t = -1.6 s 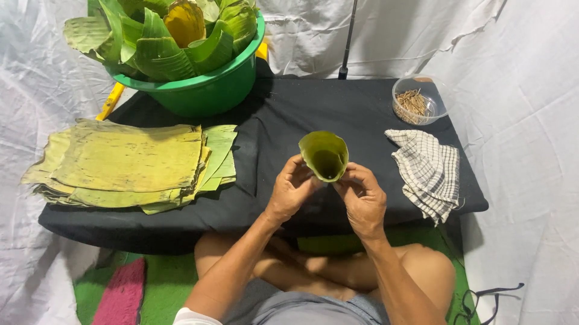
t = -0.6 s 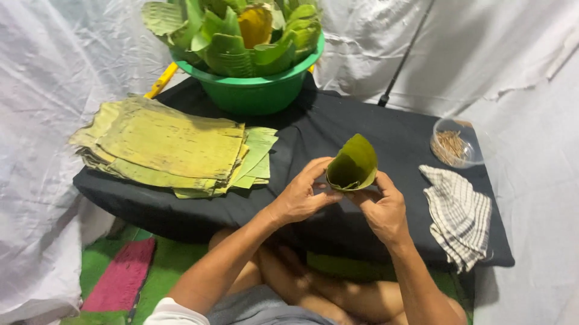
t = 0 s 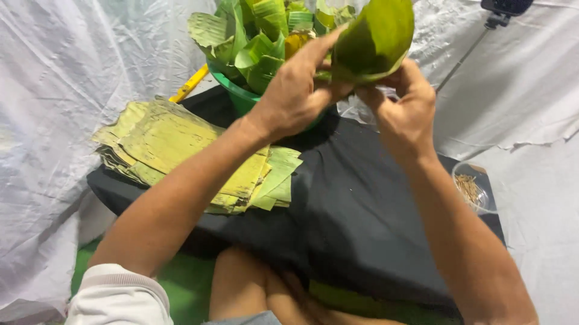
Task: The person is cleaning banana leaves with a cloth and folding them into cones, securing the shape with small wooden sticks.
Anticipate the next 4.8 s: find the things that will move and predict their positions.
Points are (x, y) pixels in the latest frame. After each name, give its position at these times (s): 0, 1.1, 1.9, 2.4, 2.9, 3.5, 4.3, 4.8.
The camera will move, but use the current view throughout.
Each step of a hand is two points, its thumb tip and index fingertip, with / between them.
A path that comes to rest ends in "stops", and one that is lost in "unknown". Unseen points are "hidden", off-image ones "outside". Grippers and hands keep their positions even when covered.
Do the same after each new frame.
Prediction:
banana leaf cone: (373, 43) (308, 62) (315, 73) stops
rectangular banana leaf sheet: (185, 146) (185, 146) (214, 146) (256, 158) (371, 197) (380, 213) (417, 223) (395, 218)
white checkered cloth: (464, 233) (464, 233) (464, 233) (464, 233) (464, 233) (469, 249) (388, 205) (459, 229)
left hand: (352, 86)/(352, 24) (285, 61)/(292, 36) (159, 135)/(154, 118) (196, 140)/(181, 120) (318, 174)/(309, 148) (325, 183)/(326, 162) (344, 203)/(351, 194) (343, 204)/(348, 194)
right hand: (355, 90)/(370, 61) (315, 80)/(320, 61) (262, 166)/(275, 161) (311, 176)/(314, 169) (427, 221)/(433, 216) (471, 248)/(474, 238) (357, 205)/(365, 186) (431, 219)/(445, 212)

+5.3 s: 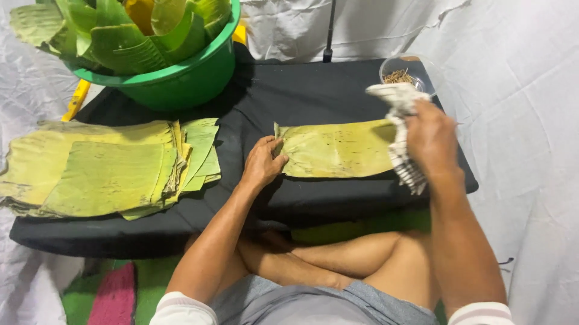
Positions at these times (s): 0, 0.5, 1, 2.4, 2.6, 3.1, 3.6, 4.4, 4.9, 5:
rectangular banana leaf sheet: (338, 150) (351, 150) (340, 151) (344, 152) (342, 152) (330, 123) (334, 145) (318, 147) (313, 148) (324, 147)
white checkered cloth: (404, 135) (317, 148) (412, 149) (437, 153) (460, 164) (460, 164) (439, 152) (339, 139) (330, 137) (359, 133)
left hand: (286, 158)/(281, 141) (289, 160)/(283, 142) (288, 162)/(280, 140) (287, 151)/(273, 122) (290, 134)/(274, 106) (268, 111)/(276, 98) (269, 170)/(277, 169) (272, 160)/(269, 139) (266, 160)/(269, 148) (266, 159)/(270, 147)
right hand: (413, 121)/(410, 109) (302, 156)/(304, 138) (410, 140)/(409, 132) (421, 147)/(428, 120) (396, 137)/(389, 109) (398, 107)/(401, 106) (406, 154)/(404, 145) (342, 128)/(343, 112) (316, 139)/(324, 125) (343, 131)/(352, 120)

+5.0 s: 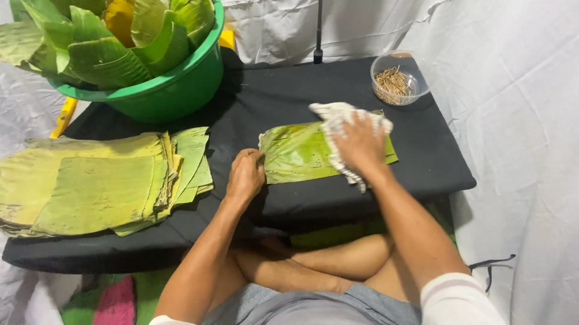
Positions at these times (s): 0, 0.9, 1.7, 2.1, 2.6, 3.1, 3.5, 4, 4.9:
rectangular banana leaf sheet: (317, 152) (339, 147) (323, 151) (338, 147) (324, 152) (332, 152) (332, 155) (329, 148) (320, 143)
white checkered cloth: (351, 137) (294, 155) (384, 142) (295, 160) (382, 149) (422, 149) (451, 151) stops
left hand: (259, 167)/(262, 155) (259, 168)/(262, 155) (260, 168)/(265, 155) (259, 167)/(265, 155) (259, 167)/(265, 155) (260, 168)/(266, 153) (267, 154)/(263, 137) (268, 135)/(274, 128) (256, 167)/(264, 163)
right hand: (335, 135)/(344, 123) (281, 157)/(284, 140) (389, 127)/(387, 114) (282, 161)/(286, 143) (371, 143)/(378, 131) (423, 135)/(422, 128) (398, 134)/(391, 114) (383, 120)/(377, 114) (404, 160)/(390, 154)

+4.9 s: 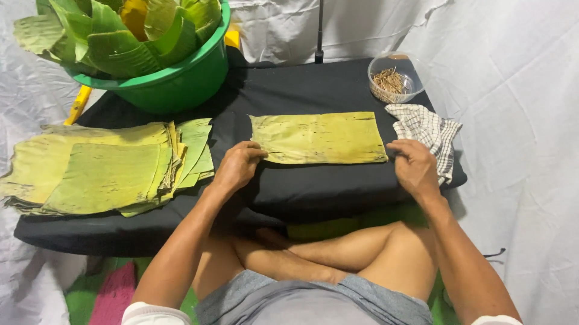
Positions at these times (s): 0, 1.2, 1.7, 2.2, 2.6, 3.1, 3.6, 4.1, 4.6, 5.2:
rectangular banana leaf sheet: (319, 138) (346, 139) (316, 145) (320, 142) (300, 141) (310, 140) (327, 122) (316, 141) (320, 154) (318, 151)
white checkered cloth: (428, 137) (294, 150) (369, 136) (420, 143) stops
left hand: (258, 160)/(266, 156) (266, 159)/(267, 148) (260, 163)/(265, 152) (254, 154)/(263, 137) (238, 132)/(244, 116) (247, 102)/(240, 88) (274, 133)/(250, 129) (261, 151)/(246, 126) (265, 148)/(259, 119) (307, 157)/(306, 145)
right hand: (400, 155)/(386, 148) (295, 137)/(287, 130) (358, 140)/(359, 123) (366, 134)/(371, 108) (320, 133)/(315, 109) (325, 122)/(324, 116) (334, 128)/(336, 125) (408, 117)/(375, 123) (368, 150)/(373, 136) (366, 160)/(369, 139)

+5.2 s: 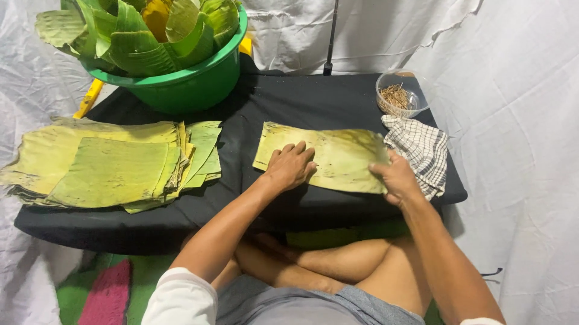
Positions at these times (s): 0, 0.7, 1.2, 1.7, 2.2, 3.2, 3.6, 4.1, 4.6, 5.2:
rectangular banana leaf sheet: (324, 159) (318, 160) (325, 158) (327, 161) (323, 176) (363, 152) (355, 143) (340, 157) (337, 161) (335, 146)
left hand: (313, 165)/(313, 152) (313, 142)/(312, 137) (321, 143)/(331, 141) (323, 153)/(330, 145) (306, 162)/(312, 157) (327, 153)/(338, 150) (341, 168)/(336, 138) (328, 145)/(332, 111) (337, 145)/(342, 111) (335, 142)/(321, 102)
right hand: (371, 171)/(374, 151) (359, 177)/(348, 168) (374, 186)/(376, 168) (372, 155)/(362, 163) (367, 182)/(365, 177) (363, 206)/(364, 168) (349, 161)/(347, 144) (343, 171)/(333, 163) (331, 167)/(329, 152) (328, 177)/(338, 148)

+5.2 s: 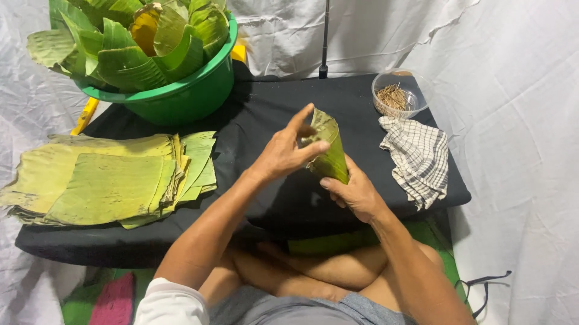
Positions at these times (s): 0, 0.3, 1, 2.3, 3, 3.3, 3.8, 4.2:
rectangular banana leaf sheet: (327, 152) (338, 147) (348, 129) (345, 136) (340, 128) (329, 140) (314, 149) (312, 149)
small wooden stick: hidden hidden hidden hidden (352, 142) (339, 156) (327, 166) (323, 161)
left hand: (325, 149)/(311, 108) (334, 167)/(346, 122) (351, 135)/(349, 96) (345, 139)/(343, 107) (336, 137)/(320, 99) (332, 150)/(315, 111) (319, 163)/(305, 124) (319, 163)/(287, 126)
right hand: (322, 183)/(332, 153) (334, 180)/(335, 160) (415, 104)/(410, 97) (403, 99)/(401, 96) (356, 151)/(353, 145) (343, 167)/(342, 161) (330, 175)/(329, 170) (327, 168)/(326, 162)

